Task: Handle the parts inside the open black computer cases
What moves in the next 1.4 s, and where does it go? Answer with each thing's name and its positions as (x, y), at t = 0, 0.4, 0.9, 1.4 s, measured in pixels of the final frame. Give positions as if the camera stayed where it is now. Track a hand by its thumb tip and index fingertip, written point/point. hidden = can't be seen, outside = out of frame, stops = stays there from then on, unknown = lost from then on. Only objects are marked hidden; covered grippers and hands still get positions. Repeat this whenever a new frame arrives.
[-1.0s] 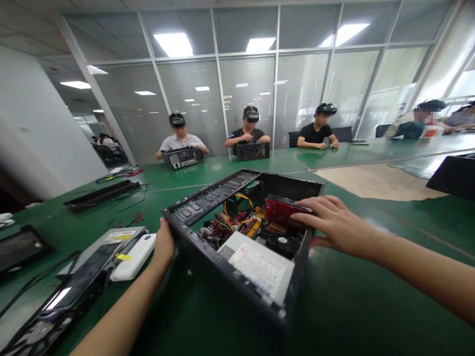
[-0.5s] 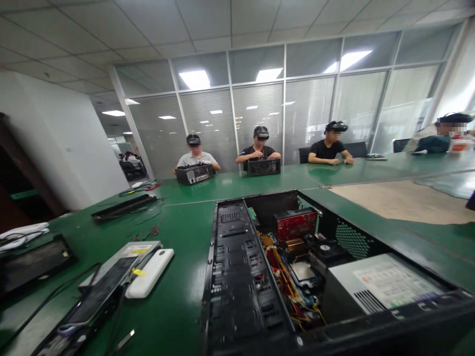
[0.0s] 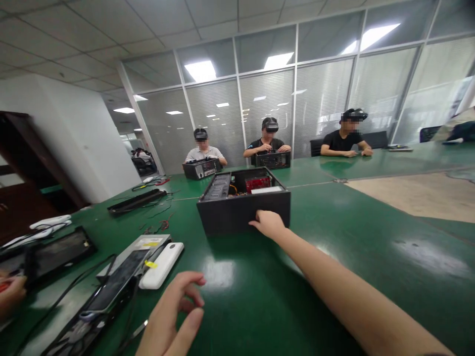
open black computer case with red graphics card: (244, 201) (230, 179) stops
open black computer case with blue fan: outside outside outside (433, 216)
left hand: (194, 302)/(198, 279) (237, 249)/(233, 258) (231, 239)/(229, 248) (234, 239)/(232, 245)
right hand: (249, 229)/(256, 227) (254, 233)/(253, 222) (290, 261)/(283, 251) (311, 209)/(326, 187)

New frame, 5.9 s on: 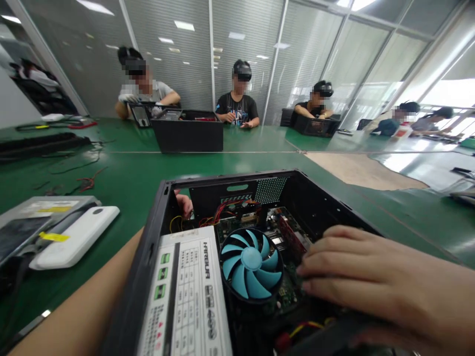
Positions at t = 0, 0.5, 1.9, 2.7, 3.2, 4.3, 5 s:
open black computer case with blue fan: (254, 237) (262, 219) (302, 240) (301, 241) (305, 247) (307, 250) (306, 250)

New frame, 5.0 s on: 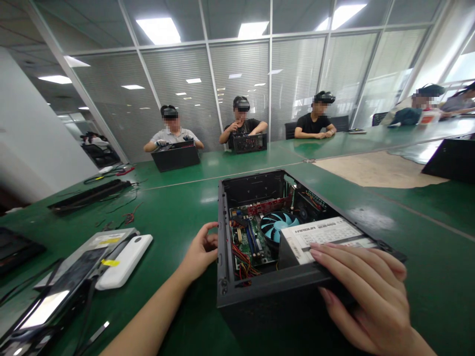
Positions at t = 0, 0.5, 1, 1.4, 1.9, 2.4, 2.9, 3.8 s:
open black computer case with blue fan: (293, 257) (277, 247) (261, 238) (199, 176) (188, 165) stops
open black computer case with gray power supply: (453, 160) (453, 160) (453, 160) (453, 160) (453, 160) (453, 160) (453, 160) (377, 186)
left hand: (226, 253)/(220, 227) (214, 245)/(217, 238) (185, 227)/(184, 238) (177, 226)/(180, 237) (202, 232)/(199, 241) (205, 232)/(201, 240) (208, 236)/(207, 228) (209, 232)/(208, 232)

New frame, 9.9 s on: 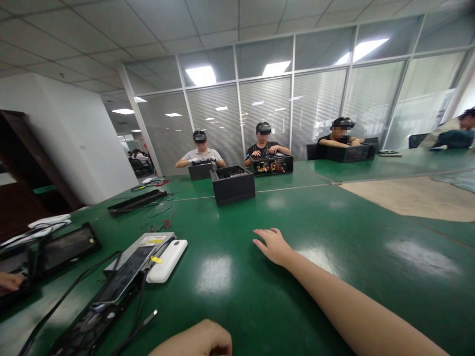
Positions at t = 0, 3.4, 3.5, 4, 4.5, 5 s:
right hand: (256, 241)/(254, 232) (301, 246)/(296, 234) (301, 247)/(295, 235) (301, 248)/(296, 237) stops

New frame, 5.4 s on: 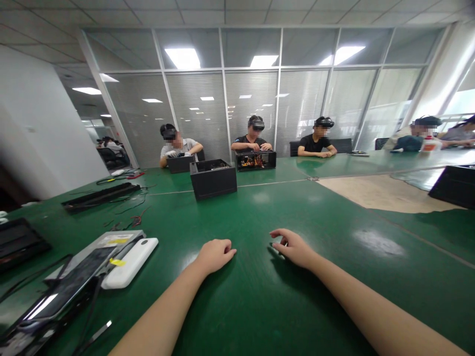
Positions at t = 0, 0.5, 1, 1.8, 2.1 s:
left hand: (236, 250)/(228, 255) (236, 250)/(228, 255) (237, 250)/(228, 255) (237, 251)/(228, 255) (236, 249)/(233, 245)

